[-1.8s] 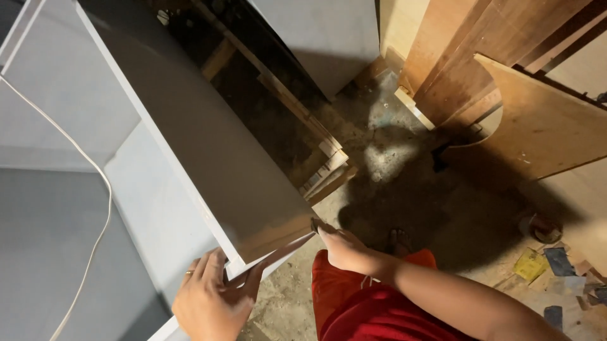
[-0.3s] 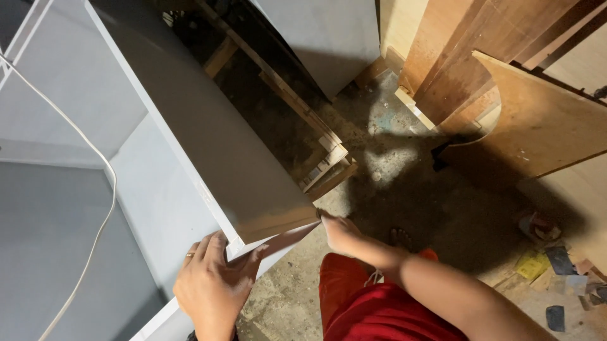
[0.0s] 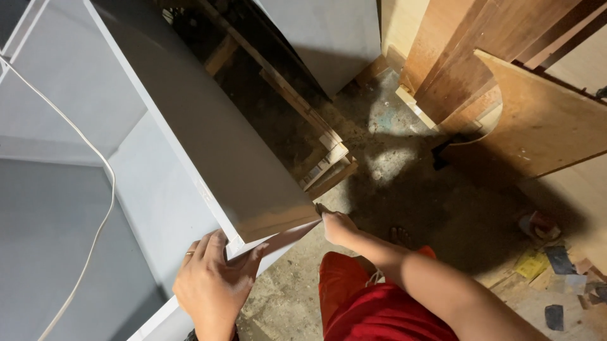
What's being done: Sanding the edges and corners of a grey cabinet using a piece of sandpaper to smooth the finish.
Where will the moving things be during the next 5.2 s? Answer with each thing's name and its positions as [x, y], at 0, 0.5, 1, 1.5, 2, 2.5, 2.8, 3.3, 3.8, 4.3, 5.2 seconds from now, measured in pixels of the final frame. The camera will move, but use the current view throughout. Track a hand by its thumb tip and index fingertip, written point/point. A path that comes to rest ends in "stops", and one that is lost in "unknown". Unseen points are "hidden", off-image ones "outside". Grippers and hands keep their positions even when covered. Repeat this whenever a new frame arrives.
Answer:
folded grey sandpaper: [320, 210] [316, 215] [313, 216] [314, 216] [318, 217] [315, 216] [315, 212] [316, 213] [338, 213] [339, 204] [264, 240]
left hand: [258, 245]/[227, 249] [260, 245]/[228, 247] [259, 244]/[227, 251] [261, 243]/[228, 253] [261, 245]/[229, 251] [262, 245]/[228, 259] [264, 245]/[229, 251] [264, 246]/[229, 248] [263, 246]/[230, 240] [265, 242]/[231, 231] [248, 264]/[226, 237]
right hand: [333, 227]/[327, 226] [332, 239]/[320, 209] [326, 247]/[319, 210] [323, 247]/[321, 212] [329, 243]/[325, 212] [331, 241]/[319, 211] [325, 235]/[318, 206] [329, 237]/[319, 216] [347, 225]/[331, 199] [347, 207]/[338, 192] [282, 227]/[268, 241]

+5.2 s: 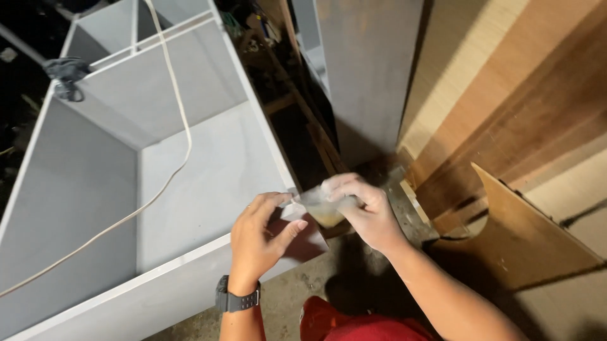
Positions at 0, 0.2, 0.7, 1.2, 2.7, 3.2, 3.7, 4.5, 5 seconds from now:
folded grey sandpaper: [324, 206] [320, 207] [308, 211] [299, 214] [348, 219] [326, 225] [323, 227] [319, 229] [316, 231]
left hand: [305, 221]/[292, 199] [301, 221]/[287, 195] [292, 213]/[287, 209] [297, 220]/[287, 218] unknown
right hand: [338, 203]/[330, 204] [329, 202]/[324, 208] [311, 219]/[309, 211] [307, 225]/[310, 215] [352, 213]/[349, 215] [326, 219]/[321, 210] [325, 249]/[316, 238] [328, 250]/[325, 248] [323, 251]/[317, 239]

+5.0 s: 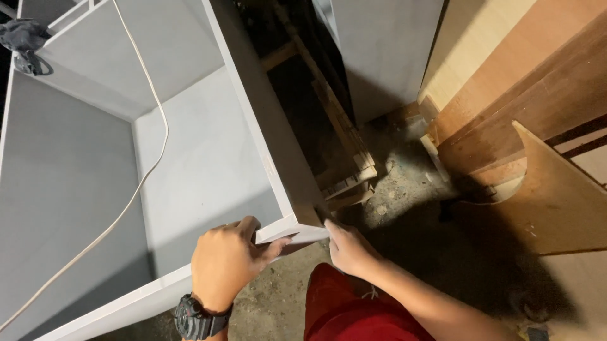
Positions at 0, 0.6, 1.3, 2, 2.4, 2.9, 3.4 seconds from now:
folded grey sandpaper: [322, 215] [304, 210] [297, 212] [322, 213] [324, 213] [327, 216] [330, 221]
left hand: [288, 238]/[246, 247] [286, 238]/[246, 246] [286, 237]/[247, 245] [287, 238]/[254, 239] [287, 237]/[258, 230] [286, 239]/[258, 225] [285, 239]/[258, 224]
right hand: [329, 238]/[322, 223] [317, 239]/[308, 221] [321, 242]/[305, 215] [329, 237]/[321, 232] [333, 238]/[324, 227] [335, 237]/[329, 233] [337, 241]/[330, 234]

